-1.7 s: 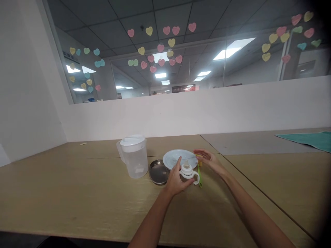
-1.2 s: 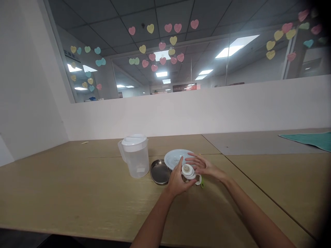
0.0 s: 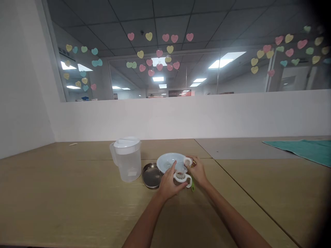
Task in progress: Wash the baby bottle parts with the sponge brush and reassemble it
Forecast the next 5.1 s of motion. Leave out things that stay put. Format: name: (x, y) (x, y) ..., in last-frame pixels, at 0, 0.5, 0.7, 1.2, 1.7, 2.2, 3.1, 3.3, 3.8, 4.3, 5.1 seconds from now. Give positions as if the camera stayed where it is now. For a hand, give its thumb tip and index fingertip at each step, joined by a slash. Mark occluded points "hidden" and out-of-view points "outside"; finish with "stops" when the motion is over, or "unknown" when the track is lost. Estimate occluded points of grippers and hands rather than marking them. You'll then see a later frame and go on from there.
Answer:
white screw collar ring: (188, 162) (183, 163) (185, 162) (192, 161) (189, 164) (195, 166) hidden hidden hidden (186, 166) (179, 168)
translucent lidded pitcher: (128, 159) (128, 159) (128, 159) (128, 159) (128, 159) (128, 159) (128, 159) (128, 159) (128, 159) (128, 158) (144, 151)
left hand: (187, 183)/(176, 160) (188, 183)/(178, 161) (188, 183)/(179, 162) (188, 183)/(180, 162) (188, 183)/(180, 161) (188, 183)/(180, 162) (189, 183)/(182, 162) (190, 184)/(182, 163) (181, 173)/(174, 158) (142, 159)/(118, 162) (149, 160)/(135, 151)
right hand: (185, 163)/(186, 156) (183, 163)/(183, 163) (184, 161)/(185, 158) (189, 159)/(188, 158) (187, 159)/(187, 160) (195, 154)/(194, 159) (185, 160)/(184, 162) (191, 162)/(187, 162) (190, 158)/(188, 156) (187, 161)/(186, 160) (189, 161)/(187, 165)

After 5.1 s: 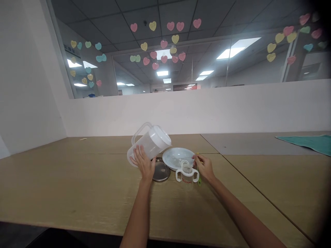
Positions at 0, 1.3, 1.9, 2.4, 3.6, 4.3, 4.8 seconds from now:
translucent lidded pitcher: (149, 145) (163, 147) (163, 148) (138, 149) (136, 150) stops
yellow sponge brush with green handle: (199, 173) (199, 173) (199, 173) (199, 173) (200, 167) (200, 164) (203, 164)
left hand: (154, 155)/(140, 146) (163, 158)/(150, 147) (162, 158)/(151, 147) (149, 154)/(128, 155) (146, 154)/(127, 155) (182, 167)/(177, 166) (178, 164)/(175, 160)
right hand: (195, 156)/(192, 160) (189, 162)/(192, 170) (189, 161)/(192, 170) (188, 161)/(190, 169) (196, 167)/(198, 171) (190, 168)/(194, 170) (199, 168)/(200, 167)

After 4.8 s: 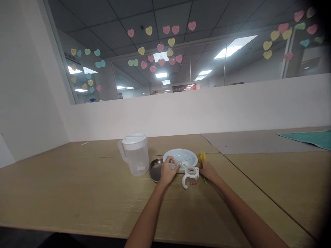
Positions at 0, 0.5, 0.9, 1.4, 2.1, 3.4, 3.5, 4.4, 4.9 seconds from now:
yellow sponge brush with green handle: (203, 164) (198, 158) (193, 154) (190, 157) (191, 157) (192, 148) (193, 147) (189, 153) (186, 158)
thin straw with white weighted ball: (173, 164) (167, 159) (165, 156) (166, 157) (167, 157) (168, 156) (167, 154) (158, 156) (155, 164)
left hand: (179, 165)/(175, 161) (172, 159)/(170, 157) (168, 156)/(169, 157) (166, 158)/(170, 161) (169, 158)/(170, 156) (170, 157)/(172, 156) (169, 156)/(170, 155) (158, 156)/(158, 156) (160, 160)/(159, 158)

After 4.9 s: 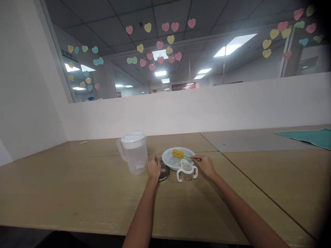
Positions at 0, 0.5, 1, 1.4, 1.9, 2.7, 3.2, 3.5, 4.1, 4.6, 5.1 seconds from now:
yellow sponge brush with green handle: (185, 156) (184, 158) (185, 163) (183, 156) (181, 159) (190, 158) (188, 159) (189, 155) (191, 154) (192, 153) (193, 151)
clear dome bottle cap: (174, 161) (174, 161) (174, 162) (169, 154) (165, 156) (156, 159) (158, 162) stops
thin straw with white weighted ball: (154, 163) (151, 171) stops
left hand: (159, 159)/(158, 156) (171, 161)/(170, 163) (174, 162)/(174, 159) (170, 158)/(168, 151) (169, 154)/(167, 152) (155, 160)/(156, 153) (158, 164)/(159, 156) (159, 163)/(160, 154) (166, 160)/(171, 159) (181, 163)/(182, 160) (180, 163)/(178, 160)
right hand: (193, 158)/(190, 158) (191, 159)/(191, 161) (190, 157)/(192, 163) (197, 149)/(196, 155) (193, 154)/(194, 158) (206, 151)/(207, 154) (203, 151)/(205, 154) (206, 149)/(207, 154) (208, 148)/(208, 154) (209, 147)/(208, 154) (211, 147)/(210, 153)

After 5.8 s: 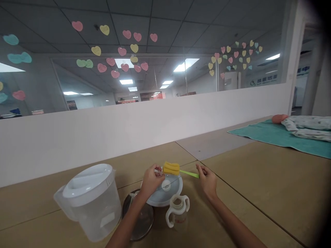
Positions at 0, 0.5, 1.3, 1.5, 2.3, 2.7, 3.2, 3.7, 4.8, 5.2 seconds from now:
clear baby bottle with white handles: (179, 213) (179, 213) (179, 213) (179, 213) (179, 213) (179, 213) (179, 213) (179, 213) (185, 213) (186, 216)
white screw collar ring: (166, 185) (166, 185) (166, 185) (166, 185) (157, 193) (151, 197) (149, 198) (139, 209) (142, 234) (142, 234)
yellow sponge brush with green handle: (180, 172) (179, 175) (181, 187) (182, 182) (172, 196) (169, 192) (168, 193) (168, 188) (176, 173) (177, 172)
clear silicone nipple: (158, 171) (139, 192) hidden hidden hidden hidden hidden (144, 230) hidden hidden
left hand: (163, 175)/(161, 172) (143, 193)/(136, 187) (141, 221)/(148, 215) (142, 217)/(150, 211) (148, 213)/(151, 206) (152, 211)/(151, 202) (151, 208)/(150, 198) (139, 209)/(141, 207) (190, 224)/(175, 196) (194, 233)/(184, 207)
right hand: (197, 165)/(196, 170) (197, 168)/(196, 173) (194, 172)/(195, 172) (195, 172)/(197, 172) (182, 182)/(185, 188) (182, 182)/(183, 188) (181, 184)/(183, 190) (182, 186)/(183, 187) (189, 176)/(189, 177) (189, 176)/(190, 178)

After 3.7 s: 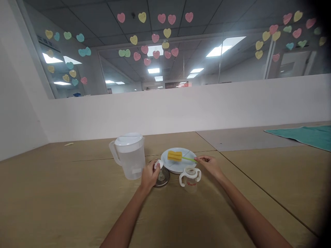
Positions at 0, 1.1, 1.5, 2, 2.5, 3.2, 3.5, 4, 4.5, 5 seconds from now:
clear baby bottle with white handles: (191, 179) (194, 178) (194, 179) (169, 162) (168, 161) (169, 163) (170, 163) (163, 160) (181, 172) (188, 181)
white screw collar ring: (159, 165) (161, 176) stops
yellow sponge brush with green handle: (183, 158) (192, 148) (193, 148) (196, 154) (193, 159) (185, 162) (183, 161) (210, 147) (206, 159) (200, 174)
left hand: (159, 164)/(160, 164) (197, 184)/(187, 163) (199, 188)/(194, 171) (175, 165)/(167, 155) (168, 167)/(177, 159) (169, 165)/(179, 160) (172, 165)/(182, 161) (164, 163)/(169, 155) (183, 176)/(170, 156) (190, 189)/(186, 167)
right hand: (195, 158)/(196, 161) (203, 153)/(203, 155) (203, 153)/(204, 155) (204, 154)/(208, 160) (204, 155)/(207, 160) (196, 158)/(198, 162) (194, 159)/(196, 161) (221, 152)/(219, 157) unknown

